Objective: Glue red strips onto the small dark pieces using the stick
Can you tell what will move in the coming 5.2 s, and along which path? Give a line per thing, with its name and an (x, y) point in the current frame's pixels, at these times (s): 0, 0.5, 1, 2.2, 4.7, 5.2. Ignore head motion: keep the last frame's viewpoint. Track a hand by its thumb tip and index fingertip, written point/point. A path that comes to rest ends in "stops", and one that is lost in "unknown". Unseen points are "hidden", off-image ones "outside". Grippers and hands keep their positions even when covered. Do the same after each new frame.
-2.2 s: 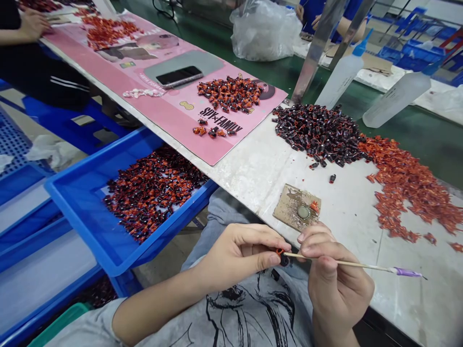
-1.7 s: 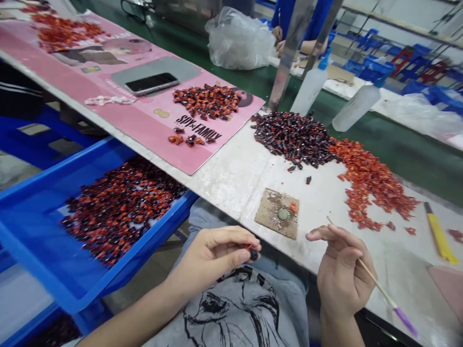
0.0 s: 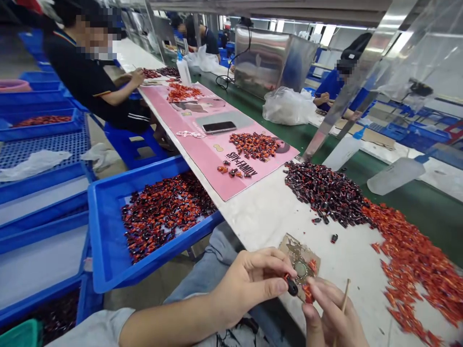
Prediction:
wooden stick with purple tape: (344, 301) (322, 308) (319, 307) (280, 334) hidden (340, 320)
small dark piece: (292, 286) (288, 289) (282, 294) (264, 326) hidden hidden
small red strip: (307, 293) (292, 294) (287, 297) (271, 329) hidden hidden
left hand: (295, 291)/(297, 278) (293, 291)/(294, 284) (288, 306)/(284, 291) (251, 327)/(244, 337) (276, 240)/(277, 234) (274, 273)/(271, 260)
right hand: (307, 301)/(305, 286) (283, 297)/(286, 284) (286, 296)/(284, 290) (263, 346)/(254, 328) unknown

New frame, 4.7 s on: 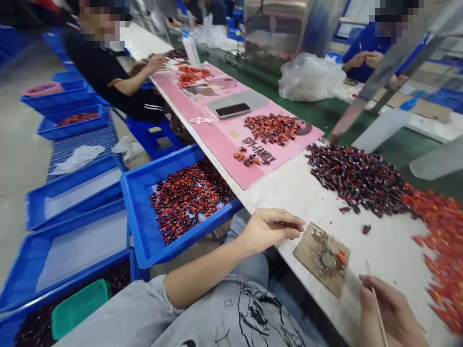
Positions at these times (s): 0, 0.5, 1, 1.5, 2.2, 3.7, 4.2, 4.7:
wooden stick with purple tape: hidden (383, 325) outside outside outside outside outside outside
small dark piece: hidden (301, 266) (318, 288) (318, 293) (311, 300) (304, 289) (307, 299) (307, 302)
left hand: (308, 236)/(306, 228) (307, 270)/(300, 255) (327, 294)/(315, 273) (330, 297)/(316, 276) (320, 308)/(311, 290) (313, 292)/(307, 278) (314, 304)/(309, 284) (314, 310)/(308, 286)

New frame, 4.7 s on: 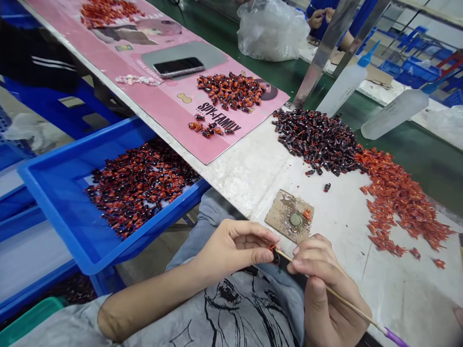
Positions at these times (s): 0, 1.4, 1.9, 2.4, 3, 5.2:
wooden stick with purple tape: (340, 298) hidden hidden (330, 233) (298, 299) hidden
small dark piece: (276, 255) hidden hidden (248, 259) (255, 253) (266, 290)
small red strip: hidden hidden hidden (293, 247) (260, 257) (277, 288)
left hand: (281, 261)/(277, 241) (272, 228)/(280, 209) unknown

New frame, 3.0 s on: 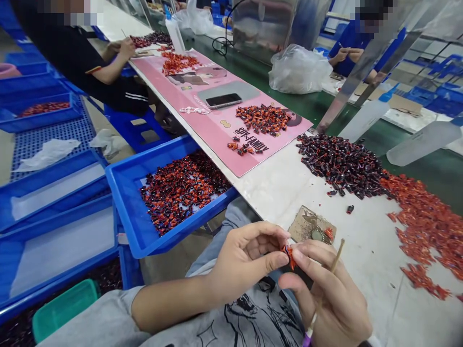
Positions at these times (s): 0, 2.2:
small dark piece: (287, 253) (297, 280)
small red strip: (291, 255) (307, 280)
left hand: (294, 259)/(290, 242) (299, 293)/(281, 286)
right hand: (283, 271)/(291, 254) (310, 314)/(287, 281)

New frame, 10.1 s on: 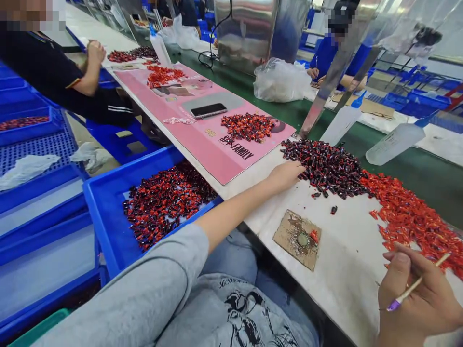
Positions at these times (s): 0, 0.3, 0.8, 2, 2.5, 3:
wooden stick with purple tape: (417, 282) (421, 312) (389, 290) (348, 277) (346, 294) (358, 293)
small dark piece: hidden hidden (284, 185) (286, 249) (284, 251) (288, 259)
left hand: (295, 179)/(301, 177) (298, 177)/(300, 182) (282, 189)/(289, 188) (290, 249)/(286, 240) (290, 252)/(286, 243) (295, 262)/(294, 249)
right hand: (396, 253)/(389, 242) (425, 267)/(388, 240) (360, 256)/(357, 253) (319, 255)/(310, 256) (300, 263)/(294, 263) (322, 270)/(314, 266)

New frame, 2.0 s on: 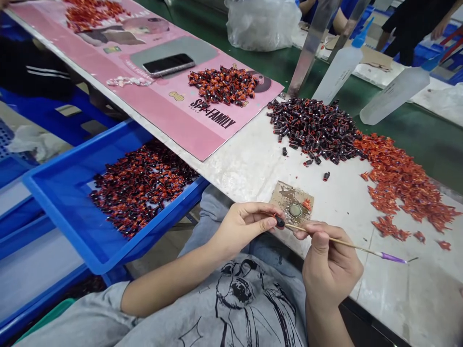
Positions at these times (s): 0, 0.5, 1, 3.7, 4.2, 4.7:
wooden stick with purple tape: (350, 245) (348, 263) (364, 262) hidden hidden hidden
small dark piece: (280, 222) (278, 224) (283, 232) hidden hidden (258, 217)
left hand: (285, 222)/(280, 213) (285, 225)/(280, 216) (291, 236)/(289, 221) unknown
right hand: (317, 225)/(307, 227) (296, 234)/(289, 237) (322, 241)/(312, 238) unknown

